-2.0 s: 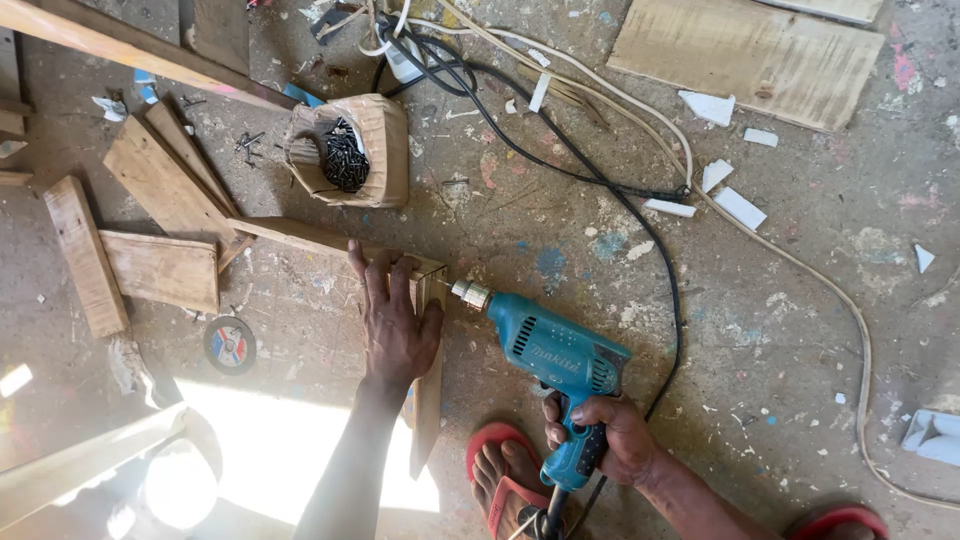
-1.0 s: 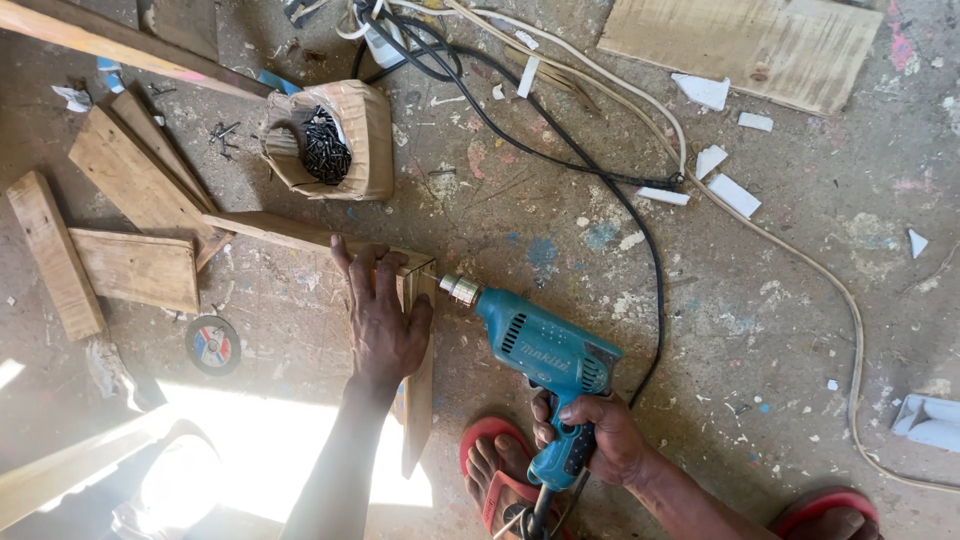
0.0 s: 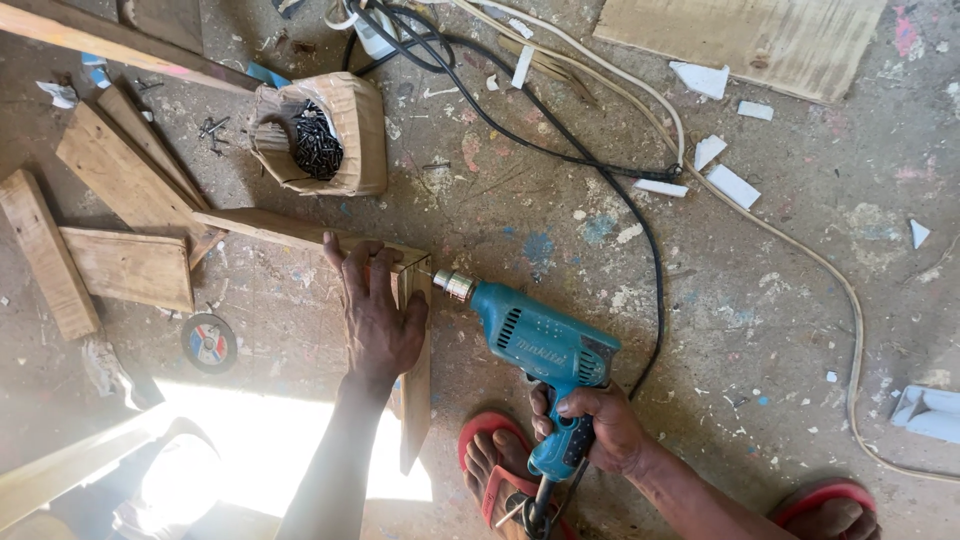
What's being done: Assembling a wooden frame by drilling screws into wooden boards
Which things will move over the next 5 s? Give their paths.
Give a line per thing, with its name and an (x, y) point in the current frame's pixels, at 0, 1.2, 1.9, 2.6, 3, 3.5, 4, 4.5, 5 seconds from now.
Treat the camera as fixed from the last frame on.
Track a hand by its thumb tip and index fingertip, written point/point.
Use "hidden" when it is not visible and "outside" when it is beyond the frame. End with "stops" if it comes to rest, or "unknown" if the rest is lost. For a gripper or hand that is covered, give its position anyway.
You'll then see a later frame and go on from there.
teal Makita electric drill: (542, 345) (544, 338) (557, 335) (562, 337) (571, 331) (572, 333) (573, 323) (564, 327) (565, 336)
thin drill bit: (426, 273) (429, 268) (435, 268) (434, 268) (447, 257) (451, 259) (462, 254) (448, 262) (440, 269)
left hand: (413, 300)/(402, 256) (416, 297)/(407, 252) (422, 293)/(398, 247) (429, 288)/(412, 236) (408, 285)/(412, 246) (427, 283)/(418, 240) (429, 284)/(418, 227) (420, 264)/(413, 239) (441, 274)/(406, 240)
right hand: (566, 412)/(539, 382) (572, 406)/(541, 373) (591, 403)/(550, 369) (596, 405)/(556, 372) (604, 397)/(565, 361) (604, 400)/(566, 363) (602, 386)/(569, 358) (595, 381)/(559, 365) (597, 394)/(559, 369)

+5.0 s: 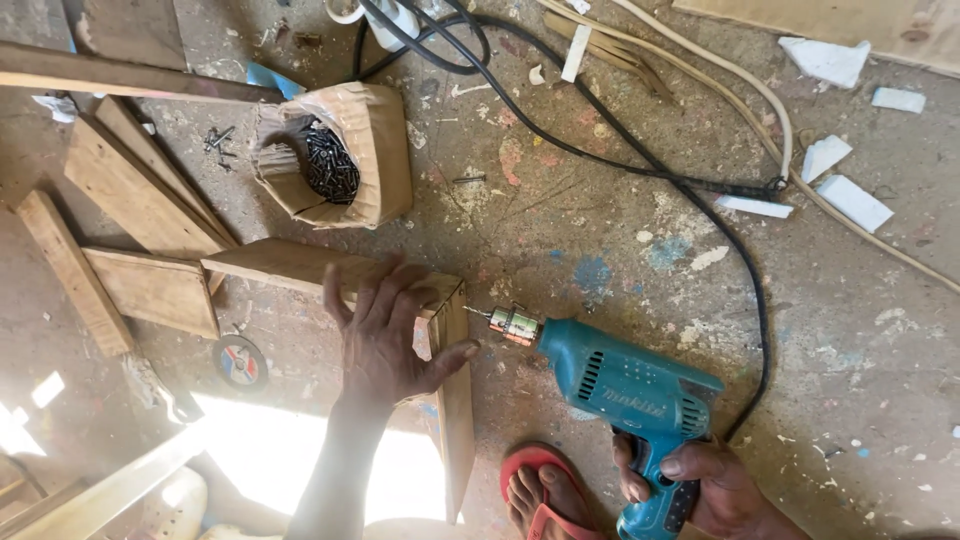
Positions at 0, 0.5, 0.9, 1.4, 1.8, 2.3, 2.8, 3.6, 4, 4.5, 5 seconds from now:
thin drill bit: (477, 312) (463, 316) stops
left hand: (482, 343)/(438, 297) (461, 335)/(433, 303) (469, 332)/(434, 302) (461, 337)/(434, 310) (459, 336)/(439, 309) (453, 336)/(435, 314) (454, 338)/(436, 313) (459, 338)/(438, 312) stops
right hand: (671, 470)/(621, 429) (667, 478)/(616, 432) (661, 482)/(609, 436) (659, 486)/(607, 437) (663, 485)/(613, 446) (662, 479)/(614, 434) (662, 481)/(612, 427) (659, 486)/(617, 433) stops

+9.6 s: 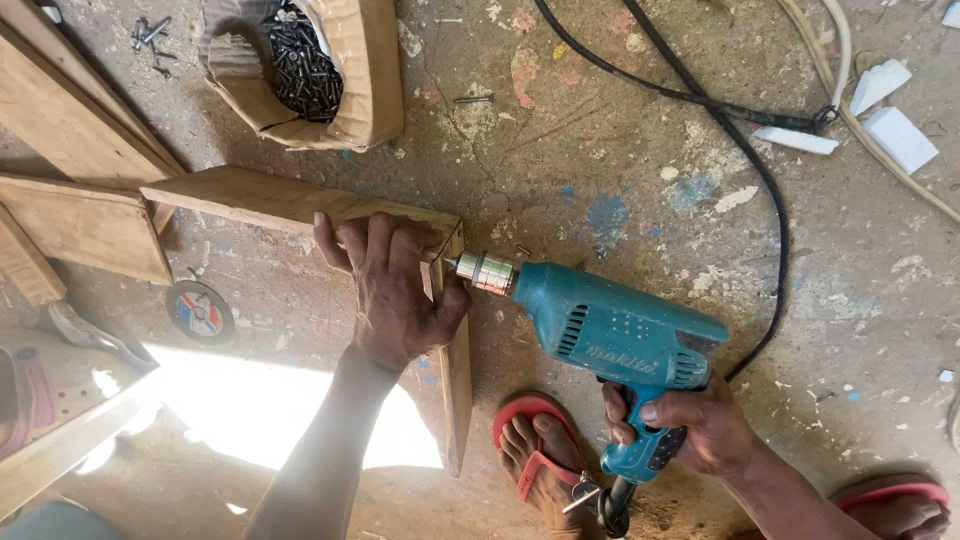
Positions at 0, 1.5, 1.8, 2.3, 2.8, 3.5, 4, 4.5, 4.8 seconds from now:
teal Makita electric drill: (617, 337) (619, 327) (671, 334) (781, 385) (762, 425) (736, 381) (828, 326) (846, 359) (859, 368)
thin drill bit: (449, 260) (455, 262) (493, 272) (592, 274) (577, 284) hidden hidden (590, 203) (590, 203)
dark screwdriver bit: (473, 99) (473, 99) (473, 99) (473, 99) (473, 99) (473, 99) (473, 99) (473, 99) (502, 128)
left hand: (461, 274)/(436, 245) (458, 283)/(439, 244) (451, 283)/(429, 250) (630, 422)/(580, 331) (648, 273)/(640, 261) (625, 233)/(617, 252) (629, 205)/(577, 158) (580, 234)/(576, 219) (530, 107)/(495, 83)
right hand: (650, 418)/(614, 360) (687, 426)/(612, 352) (743, 427)/(670, 381) (827, 488)/(764, 457) (758, 494)/(723, 440) (733, 456)/(705, 430) (858, 423)/(785, 378) (887, 467)/(810, 372) (898, 484)/(803, 395)

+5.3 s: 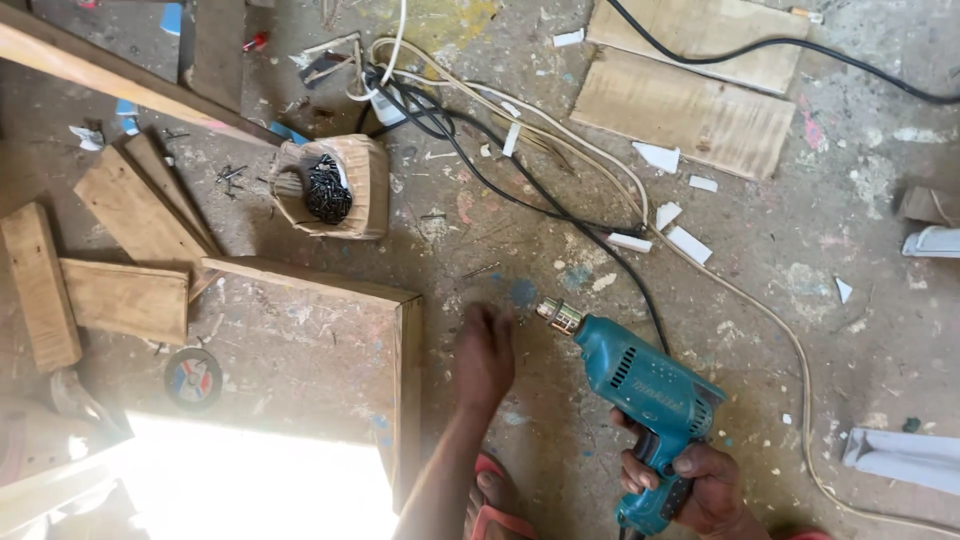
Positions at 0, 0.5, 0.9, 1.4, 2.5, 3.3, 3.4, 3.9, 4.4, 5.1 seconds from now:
teal Makita electric drill: (646, 386) (632, 393) (629, 391) (608, 399) (659, 372) (650, 372) (649, 374) (651, 381) (647, 388) (703, 400)
dark screwdriver bit: (482, 264) (514, 298) (516, 303) (503, 309) (552, 266) (535, 267) (534, 269) (535, 279) (541, 289) (591, 296)
small dark screw: hidden hidden hidden hidden hidden (512, 251) (510, 250) (508, 258) (514, 270) (561, 277)
left hand: (505, 315)/(497, 323) (485, 290)/(481, 281) (505, 292)/(501, 286) (476, 279)/(497, 301) (472, 220)/(451, 205) (505, 253)/(513, 229) (506, 252)/(511, 230) (513, 268)/(503, 232) (519, 279)/(520, 264) (432, 367)/(367, 307)
right hand: (685, 466)/(627, 410) (670, 476)/(608, 426) (664, 474)/(607, 417) (620, 474)/(594, 436) (679, 455)/(643, 409) (673, 460)/(633, 421) (672, 460)/(633, 416) (674, 460)/(636, 420) (656, 446)/(639, 414) (720, 463)/(692, 435)

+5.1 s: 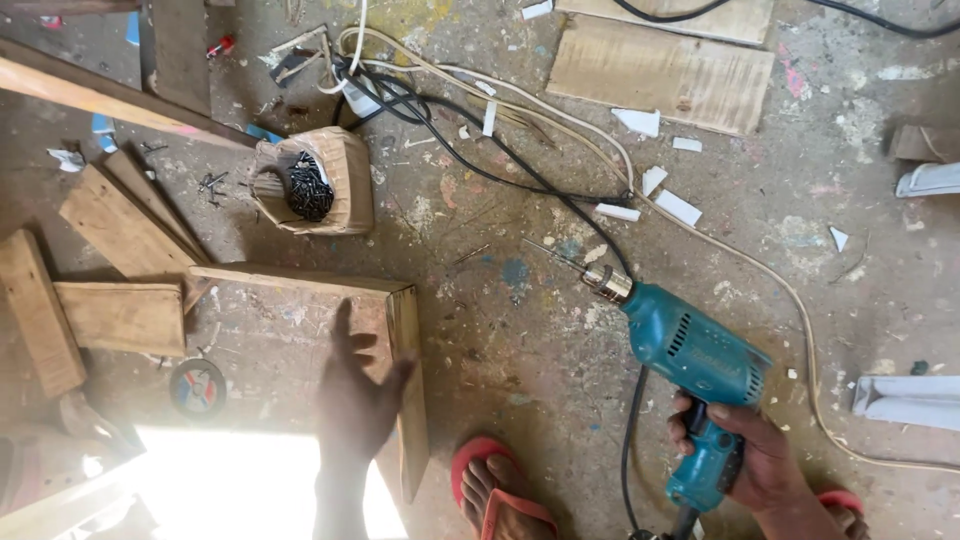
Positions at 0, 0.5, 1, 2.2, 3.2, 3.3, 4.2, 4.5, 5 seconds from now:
teal Makita electric drill: (694, 353) (604, 384) (565, 362) (559, 348) (551, 349) (552, 349) (548, 346) stops
dark screwdriver bit: (570, 262) (480, 314) (444, 302) (432, 301) (428, 302) (428, 301) (421, 301) stops
small dark screw: (538, 247) (452, 301) (417, 292) (407, 294) stops
left hand: (413, 355)/(339, 303) (418, 318)/(362, 258) (407, 300)/(386, 265) (403, 301)/(389, 270) stops
right hand: (716, 414)/(686, 389) (624, 443)/(608, 409) (585, 414)/(572, 385) (585, 403)/(575, 367) (577, 402)/(568, 369) (576, 402)/(567, 371) (570, 397)/(564, 368) (569, 395)/(563, 362) (566, 392)/(560, 359)

